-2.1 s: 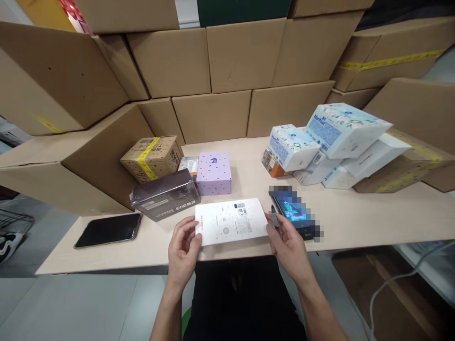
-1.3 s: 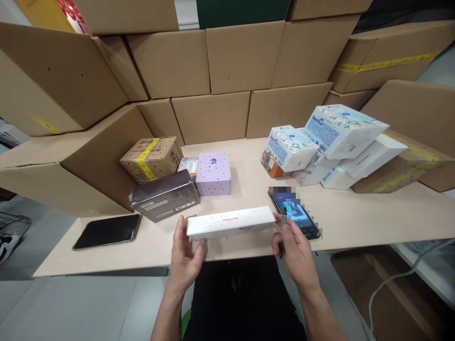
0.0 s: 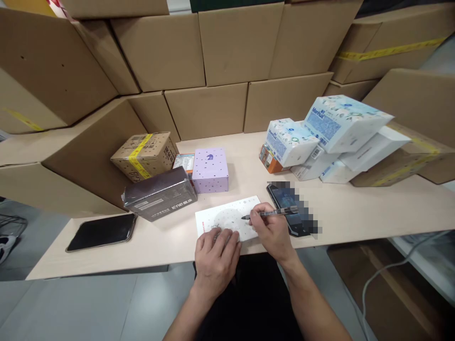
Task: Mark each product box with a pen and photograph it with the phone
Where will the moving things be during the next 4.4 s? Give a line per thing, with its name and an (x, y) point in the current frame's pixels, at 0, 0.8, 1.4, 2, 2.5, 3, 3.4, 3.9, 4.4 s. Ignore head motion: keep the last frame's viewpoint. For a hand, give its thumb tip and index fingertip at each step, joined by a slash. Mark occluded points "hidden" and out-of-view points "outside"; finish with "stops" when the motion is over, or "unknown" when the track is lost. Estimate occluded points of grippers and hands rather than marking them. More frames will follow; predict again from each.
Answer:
white power bank box: (229, 221) (229, 219) (227, 219) (220, 215) (226, 210) (222, 210) (213, 211) stops
black pen: (267, 214) (264, 216) (292, 224) (263, 209) stops
rugged black phone: (291, 207) (291, 207) (291, 207) (291, 207) (288, 208) (264, 222) (235, 226) stops
left hand: (236, 244)/(239, 233) (235, 243)/(239, 233) (224, 240)/(229, 231) (217, 233)/(221, 225) (225, 229)/(229, 219) (218, 234)/(223, 220) (217, 235)/(219, 217) stops
right hand: (251, 212)/(251, 218) (246, 215)/(246, 223) (274, 209)/(269, 198) (272, 218)/(260, 199) (280, 220)/(300, 202) (259, 236)/(283, 210) (237, 240)/(255, 217) stops

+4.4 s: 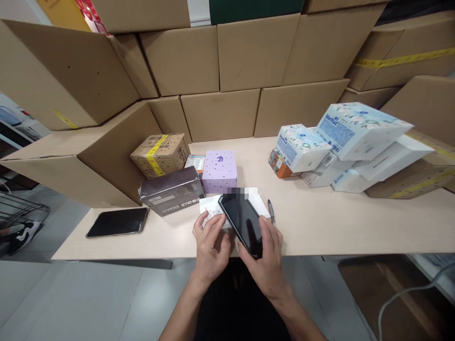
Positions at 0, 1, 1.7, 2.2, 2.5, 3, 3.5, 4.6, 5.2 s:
white power bank box: (220, 208) (235, 210) (241, 220) (277, 161) (274, 161) stops
rugged black phone: (243, 223) (305, 216) stops
purple patterned box: (220, 171) (220, 171) (220, 171) (220, 171) (220, 171) (219, 170) (236, 200) (228, 217) (239, 213)
left hand: (222, 233)/(227, 217) (227, 230)/(223, 213) (216, 239)/(218, 219) (220, 228)/(214, 208) (220, 229)/(218, 211) (219, 229)/(220, 214) (205, 221)/(204, 209) (199, 217)/(205, 210) (211, 234)/(209, 220)
right hand: (244, 239)/(261, 218) (297, 226)/(322, 210) (283, 237)/(269, 220) (292, 181)/(299, 165) (278, 174)/(289, 163) (210, 192)/(202, 172) (238, 243)/(228, 220) (253, 231)/(259, 202) (266, 230)/(272, 211)

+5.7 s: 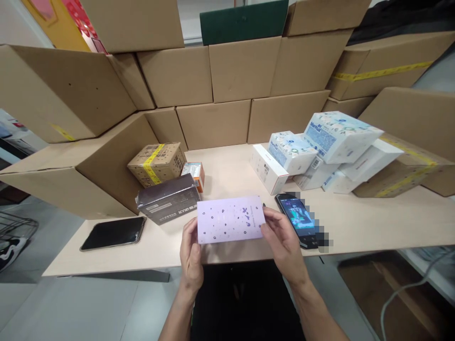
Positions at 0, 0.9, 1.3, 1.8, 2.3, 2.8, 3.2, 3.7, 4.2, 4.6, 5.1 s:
black pen: (264, 207) (264, 207) (270, 225) (262, 208) (255, 208) (254, 209) (263, 210) (264, 225) (259, 243) stops
rugged black phone: (300, 219) (300, 219) (300, 219) (300, 219) (300, 219) (300, 219) (300, 219) (300, 219) (293, 211) (296, 218) (248, 221)
purple patterned box: (230, 219) (231, 229) (230, 229) (234, 229) (232, 228) (232, 229) (232, 229) (228, 218) (229, 218) (229, 220) (219, 220)
left hand: (195, 243)/(198, 219) (206, 252)/(204, 236) (241, 248)/(238, 233) (250, 246)/(242, 232) (251, 246)/(243, 231) (251, 246)/(243, 231) (250, 246)/(244, 231) (244, 233)/(237, 220) (241, 234)/(237, 220) (242, 235)/(237, 220) (237, 235)/(230, 213)
right hand: (265, 224)/(262, 211) (270, 230)/(269, 215) (275, 217)/(267, 214) (259, 200)/(250, 201) (245, 204)/(248, 213) (244, 204)/(248, 214) (250, 202)/(250, 209) (277, 225)/(259, 208) (277, 227)/(286, 206) (291, 230)/(311, 214) (248, 239)/(267, 210)

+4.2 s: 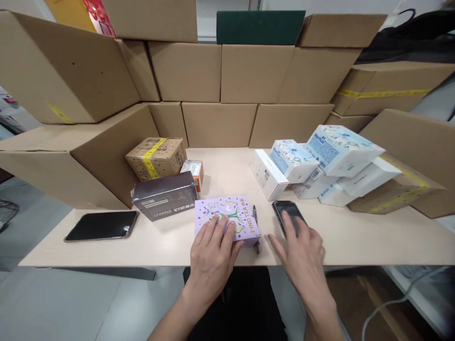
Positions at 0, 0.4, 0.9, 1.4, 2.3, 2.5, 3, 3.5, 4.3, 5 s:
rugged black phone: (291, 220) (293, 226) (247, 226) (242, 225) (242, 225) (242, 225) (269, 227) (305, 241) (303, 235) (303, 235)
purple patterned box: (227, 221) (227, 222) (218, 220) (216, 219) (216, 220) (217, 220) (227, 221) (228, 222) (232, 218) (244, 172)
left hand: (238, 239)/(235, 223) (239, 239)/(235, 224) (234, 239)/(229, 215) (229, 240)/(225, 214) (230, 239)/(225, 213) (232, 239)/(224, 213) (238, 237)/(225, 213) (238, 238)/(231, 218) (194, 238)/(199, 223) (178, 230)/(162, 217)
right hand: (273, 234)/(284, 214) (286, 238)/(306, 223) (245, 244)/(266, 216) (241, 246)/(262, 217) (241, 246)/(263, 216) (241, 246)/(262, 216) (264, 244)/(289, 218) (298, 253)/(318, 235) (246, 234)/(236, 198) (229, 177)/(241, 173)

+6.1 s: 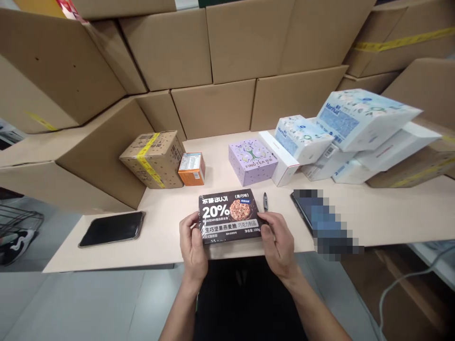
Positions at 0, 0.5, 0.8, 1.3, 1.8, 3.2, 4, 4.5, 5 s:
black pen: (265, 203) (265, 203) (265, 203) (265, 203) (265, 203) (281, 215) (267, 223) (259, 224) (255, 225)
dark brown snack box: (230, 216) (229, 214) (225, 217) (223, 219) (224, 220) (229, 231) (223, 232) stops
left hand: (195, 229)/(198, 214) (201, 222)/(196, 208) (202, 232)/(189, 213) (202, 241)/(183, 215) (206, 241)/(177, 220) (214, 275)/(218, 259) (234, 245)/(236, 227) stops
right hand: (265, 225)/(258, 215) (257, 223)/(255, 206) (256, 227)/(258, 205) (256, 226)/(260, 209) (259, 229)/(261, 211) (286, 212)/(271, 206) (243, 213)/(246, 217) (241, 213)/(242, 222) (238, 214)/(239, 222)

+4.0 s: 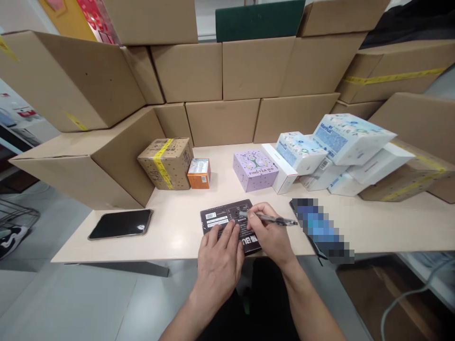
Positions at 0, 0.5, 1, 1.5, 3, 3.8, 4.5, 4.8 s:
black pen: (270, 219) (264, 218) (260, 219) (275, 216) (268, 209) stops
rugged black phone: (320, 229) (320, 229) (320, 229) (320, 229) (306, 224) (244, 220) stops
dark brown snack box: (230, 228) (229, 227) (229, 227) (231, 227) (236, 220) (221, 220) stops
left hand: (238, 242)/(240, 226) (238, 241)/(241, 226) (238, 241)/(241, 227) (238, 241)/(240, 226) (242, 236)/(242, 227) (229, 235)/(228, 214) stops
right hand: (248, 211)/(250, 217) (247, 212)/(247, 220) (244, 213)/(244, 221) (257, 209)/(253, 213) (301, 237)/(317, 218) (244, 239)/(258, 215) stops

